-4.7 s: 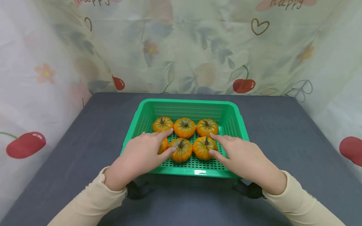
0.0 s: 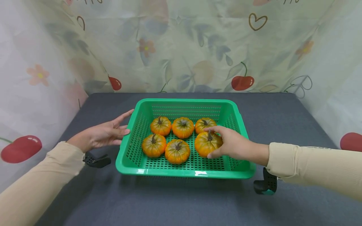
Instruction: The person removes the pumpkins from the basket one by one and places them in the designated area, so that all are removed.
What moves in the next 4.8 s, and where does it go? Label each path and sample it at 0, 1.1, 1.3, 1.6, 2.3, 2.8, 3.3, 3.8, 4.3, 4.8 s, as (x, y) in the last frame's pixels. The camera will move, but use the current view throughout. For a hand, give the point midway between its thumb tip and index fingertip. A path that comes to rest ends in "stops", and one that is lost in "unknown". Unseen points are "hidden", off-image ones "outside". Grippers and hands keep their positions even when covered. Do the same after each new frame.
small orange pumpkin: (208, 144) (253, 102) (261, 103) (267, 111) (260, 119) (255, 123) (255, 124) (255, 124) (255, 124) hidden
right hand: (204, 141) (250, 99) (258, 100) (263, 108) (256, 115) (251, 120) stops

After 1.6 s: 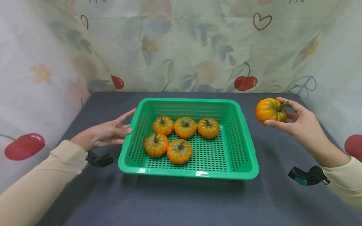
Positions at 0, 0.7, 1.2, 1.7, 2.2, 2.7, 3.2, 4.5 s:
small orange pumpkin: (271, 112) (263, 120) (259, 124) (258, 125) (258, 125) (258, 125) hidden (259, 125)
right hand: (267, 109) (259, 116) (254, 121) stops

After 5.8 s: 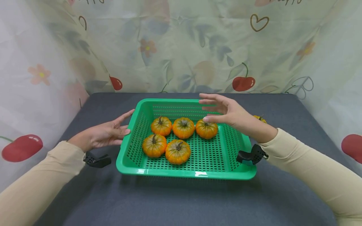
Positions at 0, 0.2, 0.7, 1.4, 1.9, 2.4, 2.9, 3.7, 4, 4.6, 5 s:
small orange pumpkin: (178, 152) (178, 152) (178, 152) (178, 152) (178, 153) (178, 154) (178, 154) (181, 153) (185, 147) (197, 127) (212, 111)
right hand: (201, 107) (191, 116) (182, 137) (177, 147) (176, 149) (177, 149) (177, 150) (179, 149) (183, 143) (196, 124) (210, 109)

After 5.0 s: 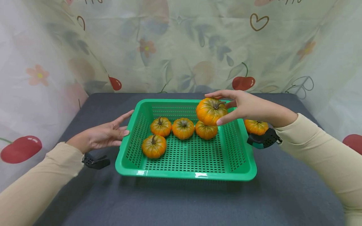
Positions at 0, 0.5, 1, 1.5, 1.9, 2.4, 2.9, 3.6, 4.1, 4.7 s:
small orange pumpkin: (212, 112) (240, 99) (266, 98) (284, 108) (286, 117) (284, 125) (281, 127) stops
right hand: (210, 109) (237, 96) (263, 96) (278, 103) (280, 112) (280, 121) (276, 123) stops

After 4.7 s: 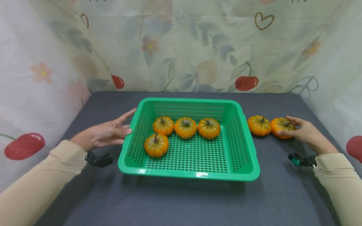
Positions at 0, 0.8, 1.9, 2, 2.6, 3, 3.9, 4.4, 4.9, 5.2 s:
right hand: (278, 123) (278, 123) (287, 112) (287, 109) (279, 98) (263, 92) (201, 102) (176, 115) (164, 128) (160, 135)

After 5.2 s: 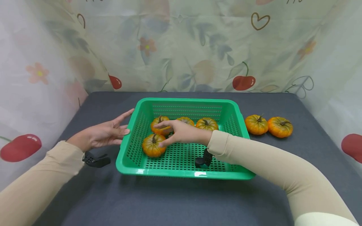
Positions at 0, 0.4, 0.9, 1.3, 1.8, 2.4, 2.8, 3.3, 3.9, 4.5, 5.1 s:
small orange pumpkin: (154, 146) (154, 146) (154, 148) (154, 150) (155, 151) (154, 145) (153, 131) (161, 117) (189, 110) (219, 104) (251, 98)
right hand: (158, 135) (155, 138) (154, 145) (154, 146) (155, 147) (154, 140) (153, 128) (163, 114) (189, 106) (218, 101) (251, 96)

